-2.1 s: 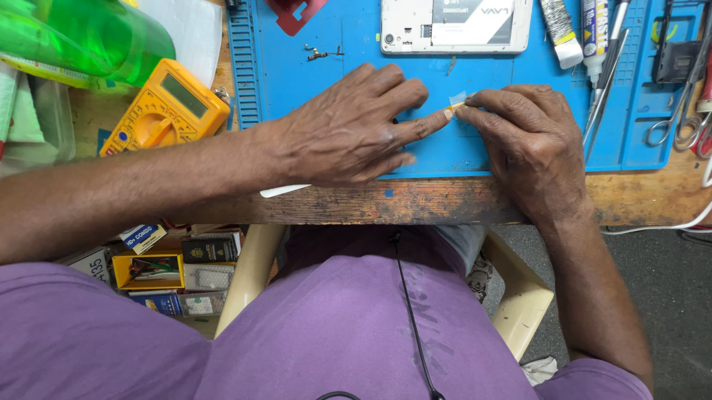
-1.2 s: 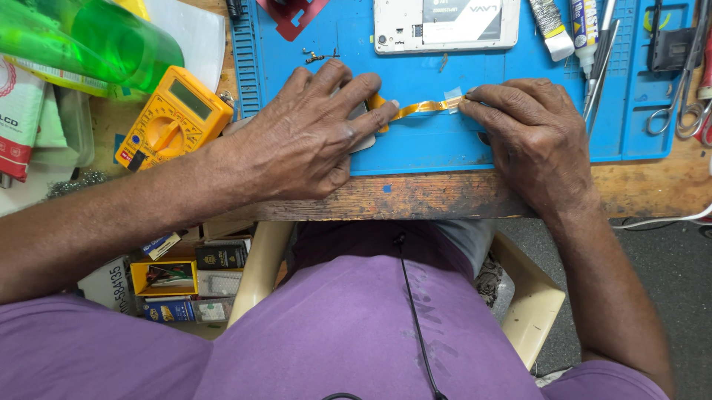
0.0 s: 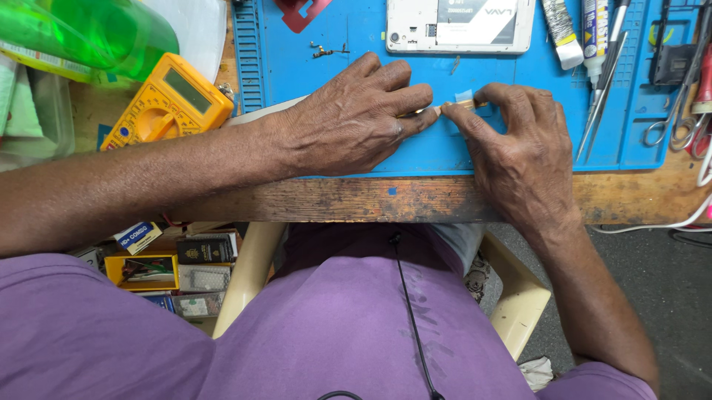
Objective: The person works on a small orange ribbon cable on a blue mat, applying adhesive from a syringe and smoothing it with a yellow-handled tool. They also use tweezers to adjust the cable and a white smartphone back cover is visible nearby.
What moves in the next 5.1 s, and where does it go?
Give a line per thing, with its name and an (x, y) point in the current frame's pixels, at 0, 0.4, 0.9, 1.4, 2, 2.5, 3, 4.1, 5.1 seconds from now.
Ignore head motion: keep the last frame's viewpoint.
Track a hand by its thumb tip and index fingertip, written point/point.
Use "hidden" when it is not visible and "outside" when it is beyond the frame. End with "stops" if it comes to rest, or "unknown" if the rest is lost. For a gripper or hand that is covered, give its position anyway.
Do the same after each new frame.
phone display panel with orange ribbon cable: (309, 127) (310, 126) (311, 124) (315, 154) (314, 155) (313, 156) (312, 158) (312, 157) (310, 153)
left hand: (401, 133)/(433, 110) (400, 134)/(429, 111) (412, 139)/(434, 114) (430, 120)/(432, 117) (429, 119)/(431, 103) (431, 113)/(430, 106) (424, 144)/(433, 116) (422, 140)/(430, 116) (420, 154)/(426, 123)
right hand: (472, 132)/(453, 110) (475, 122)/(468, 107) (484, 104)/(473, 96) (490, 110)/(474, 97) (482, 121)/(465, 101) (479, 118)/(468, 103) (474, 117)/(468, 106) (466, 124)/(460, 114) (474, 122)/(465, 112)

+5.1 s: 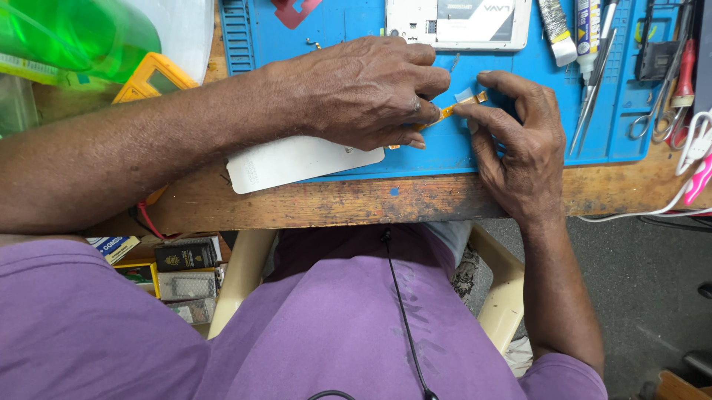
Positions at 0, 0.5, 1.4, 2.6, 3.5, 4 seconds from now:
right hand: (467, 122)/(460, 113) (468, 124)/(461, 113) (469, 124)/(461, 113) (473, 127)/(461, 117) (512, 163)/(504, 146) (521, 138)/(508, 118)

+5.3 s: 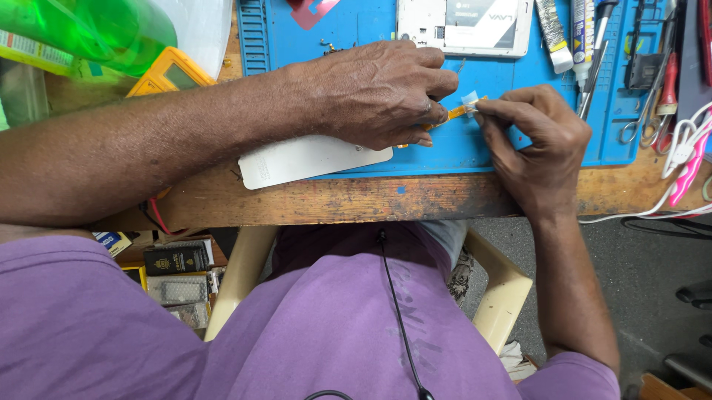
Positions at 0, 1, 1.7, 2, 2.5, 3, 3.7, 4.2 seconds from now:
phone display panel with orange ribbon cable: (315, 150) (310, 144) (309, 142) (308, 139) (303, 138) stops
thin metal blade tool: (494, 119) (490, 122) (491, 126) (482, 115) (469, 113) (466, 113) stops
left hand: (425, 149)/(421, 124) (441, 112)/(457, 103) (425, 128)/(476, 96) (427, 126)/(474, 92) (424, 125)/(467, 90) (420, 120)/(471, 91) (418, 127)/(462, 94) (418, 127)/(464, 94)
right hand: (481, 114)/(484, 106) (475, 125)/(481, 118) (485, 122)/(490, 114) (475, 112)/(481, 107) (462, 111)/(465, 108) (458, 114)/(462, 104) (455, 114)/(458, 109) (455, 114)/(459, 109)

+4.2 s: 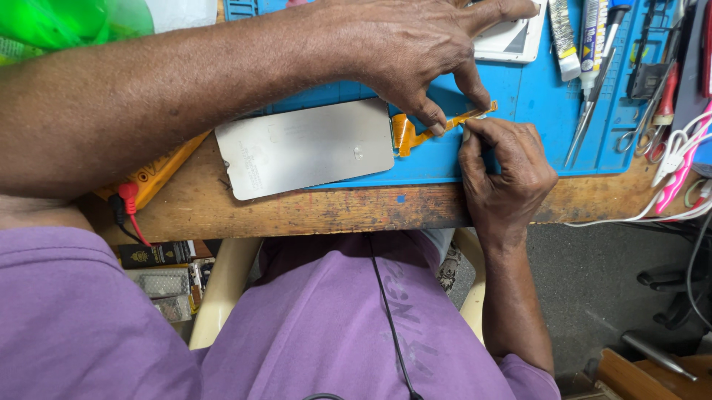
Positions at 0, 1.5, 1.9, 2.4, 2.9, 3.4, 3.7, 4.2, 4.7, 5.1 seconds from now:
phone display panel with orange ribbon cable: (306, 148) (308, 149) (307, 149) (308, 150) (316, 152) stops
thin metal blade tool: (476, 131) (475, 134) (474, 134) (475, 139) (501, 150) (489, 149) (486, 147) (502, 139) (510, 145) (504, 135)
left hand: (428, 140)/(477, 109) (428, 142)/(477, 111) (428, 142)/(477, 111) (431, 142)/(482, 113) stops
right hand: (468, 130)/(473, 126) (467, 134)/(473, 125) (468, 132)/(473, 128) (467, 140)/(473, 131) (493, 146)/(500, 136) (476, 141)/(486, 140) (476, 141)/(486, 138) (491, 135)/(496, 132) (495, 139)/(502, 138) (491, 129)/(497, 134)

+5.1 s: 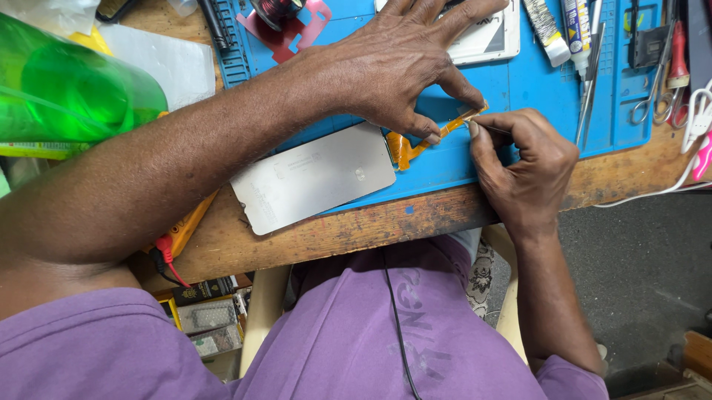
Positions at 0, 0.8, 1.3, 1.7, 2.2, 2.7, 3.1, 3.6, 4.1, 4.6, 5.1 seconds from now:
thin metal blade tool: (489, 128) (473, 132) (472, 131) (516, 155) (500, 130) (476, 126) (474, 128) stops
right hand: (475, 124)/(482, 128) (461, 130)/(471, 130) (462, 131)/(474, 131) (504, 148)/(505, 137) (492, 127)/(499, 121) (464, 123)/(468, 121) stops

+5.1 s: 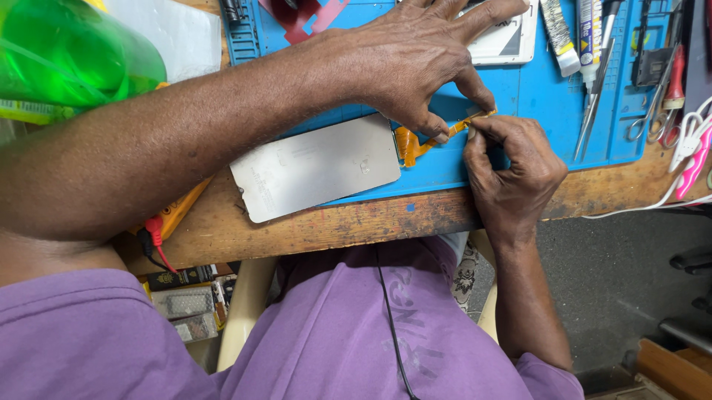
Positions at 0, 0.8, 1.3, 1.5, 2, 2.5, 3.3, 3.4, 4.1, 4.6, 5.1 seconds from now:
thin metal blade tool: (483, 133) (476, 134) (478, 132) (478, 133) (492, 130) (485, 132) (481, 133) (480, 134) (480, 135) (484, 136) (520, 140)
right hand: (476, 130)/(480, 126) (468, 134)/(473, 129) (471, 129)/(475, 127) (470, 129)/(474, 127) (483, 127)/(487, 118) (477, 129)/(480, 120) (474, 132)/(478, 125) (473, 133)/(477, 131) (474, 133)/(478, 127) (480, 133)/(484, 127) (508, 138)/(519, 126)

